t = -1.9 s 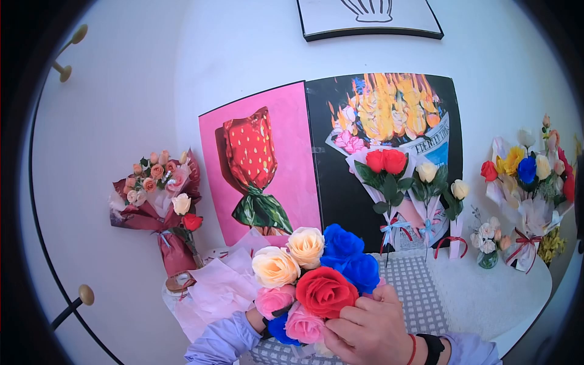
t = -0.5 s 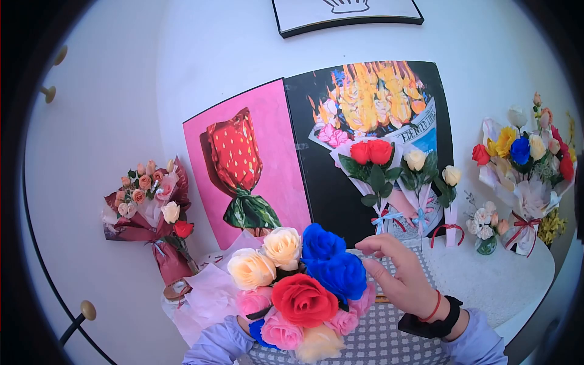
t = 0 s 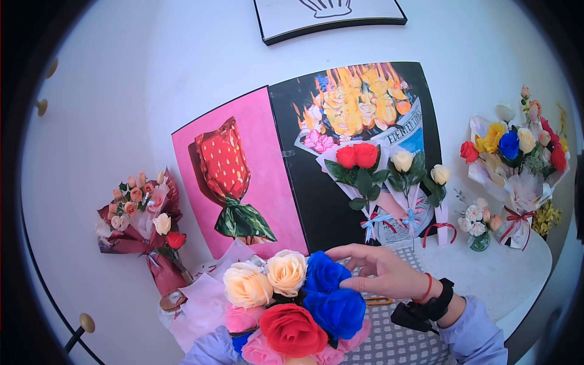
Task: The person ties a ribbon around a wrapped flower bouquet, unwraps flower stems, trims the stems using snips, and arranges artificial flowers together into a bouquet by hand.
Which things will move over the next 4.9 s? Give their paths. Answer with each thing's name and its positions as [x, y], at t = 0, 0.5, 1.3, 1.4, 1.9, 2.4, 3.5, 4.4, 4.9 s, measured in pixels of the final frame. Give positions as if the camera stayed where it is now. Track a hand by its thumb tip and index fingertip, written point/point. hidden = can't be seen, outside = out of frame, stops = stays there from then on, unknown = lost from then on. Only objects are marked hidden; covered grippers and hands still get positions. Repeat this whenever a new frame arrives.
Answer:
bunch of multicolored artificial roses: [292, 312] [270, 316] [253, 299] [246, 285] [241, 271] [237, 267] hidden hidden hidden
blue artificial rose: [326, 272] [330, 262] [332, 226] [333, 221] [330, 208] [330, 192] [382, 148] [335, 240] [327, 258]
left hand: [264, 278]/[270, 270] [261, 276]/[266, 270] [277, 283]/[283, 280] [280, 287]/[285, 283] [295, 292]/[287, 289] [290, 293]/[284, 289] unknown
right hand: [344, 282]/[331, 256] [340, 258]/[337, 260] [345, 212]/[339, 220] [351, 206]/[334, 218] [303, 240]/[302, 253] [311, 220]/[306, 241] [372, 179]/[361, 199] [318, 276]/[302, 268] [313, 278]/[299, 267]

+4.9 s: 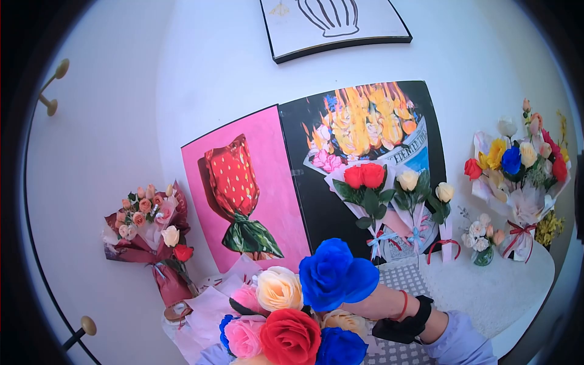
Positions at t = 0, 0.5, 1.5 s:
blue artificial rose: [336, 276] [316, 251] [305, 287]
right hand: [322, 294]/[309, 283] [315, 282]/[312, 284] [325, 314]/[318, 301]

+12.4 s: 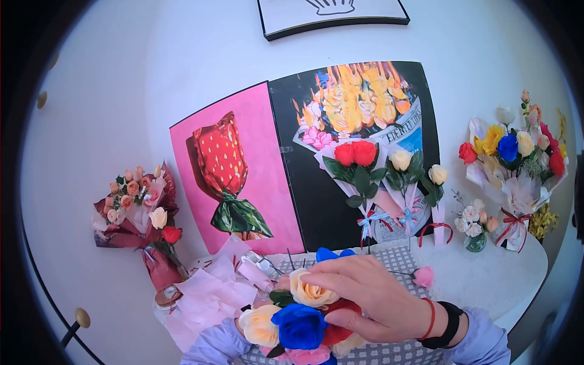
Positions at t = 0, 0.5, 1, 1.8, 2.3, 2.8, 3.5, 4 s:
bunch of multicolored artificial roses: hidden hidden hidden [336, 302] [341, 304] [340, 311] [342, 318] [332, 319]
blue artificial rose: hidden hidden hidden [363, 302] [370, 305] [361, 323] [368, 319] [351, 328]
pink artificial rose: [423, 276] [423, 276] [414, 260] [433, 293] [406, 301] [358, 308] [350, 262] [334, 301]
right hand: [329, 317]/[314, 273] [408, 259]/[406, 251] [416, 265]/[419, 258] [451, 299]/[437, 283] [427, 306]/[414, 289] [386, 309]/[369, 291] [355, 262]/[380, 267] [343, 307]/[347, 292]

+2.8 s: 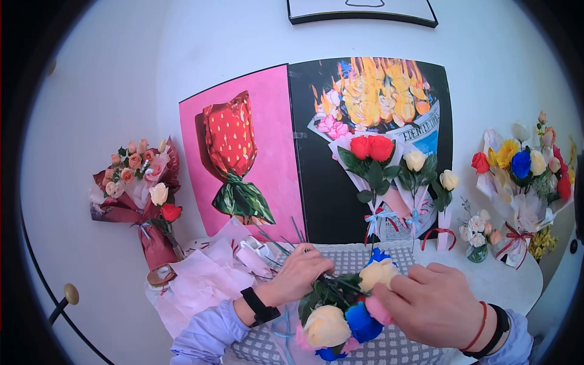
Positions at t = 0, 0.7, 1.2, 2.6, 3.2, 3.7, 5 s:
bunch of multicolored artificial roses: [342, 308] [344, 315] [333, 315] [305, 314] [298, 300] [296, 284] [296, 265]
blue artificial rose: [362, 322] [369, 319] [351, 326] [305, 319] [283, 312] [286, 290] [266, 263]
pink artificial rose: [379, 309] [380, 260] [350, 300] [342, 281] [286, 270] [281, 253] [253, 238]
left hand: [321, 277]/[329, 273] [316, 279]/[341, 254] [320, 287]/[334, 274] [310, 294]/[310, 279] [313, 291]/[314, 276] [306, 289]/[308, 274] [295, 274]/[305, 260]
right hand: [397, 311]/[383, 291] [374, 260]/[396, 267] [352, 305]/[357, 290] [346, 293]/[335, 282] [355, 271]/[339, 244] [348, 305]/[352, 254] [335, 318]/[343, 322]

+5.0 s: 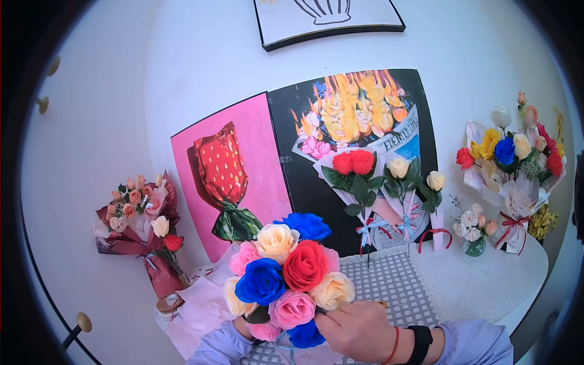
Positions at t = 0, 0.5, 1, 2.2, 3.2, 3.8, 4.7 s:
bunch of multicolored artificial roses: [288, 281] [278, 280] [280, 291] [297, 308] [297, 245] [305, 226] [305, 224]
blue artificial rose: [261, 281] [240, 288] [243, 302] [277, 328] [262, 233] [272, 190] [277, 192]
pink artificial rose: [244, 259] [226, 264] [230, 275] [260, 296] [239, 231] hidden hidden
left hand: [288, 289]/[298, 276] [287, 283]/[300, 271] [290, 274]/[306, 264] [271, 276]/[293, 266] [293, 287]/[294, 272] [318, 262]/[320, 259] [323, 255]/[326, 250]
right hand: [325, 325]/[333, 328] [325, 324]/[333, 329] [340, 288]/[345, 274] [323, 326]/[312, 272] [311, 315]/[322, 271] [317, 254]/[327, 240] [316, 261]/[320, 260]

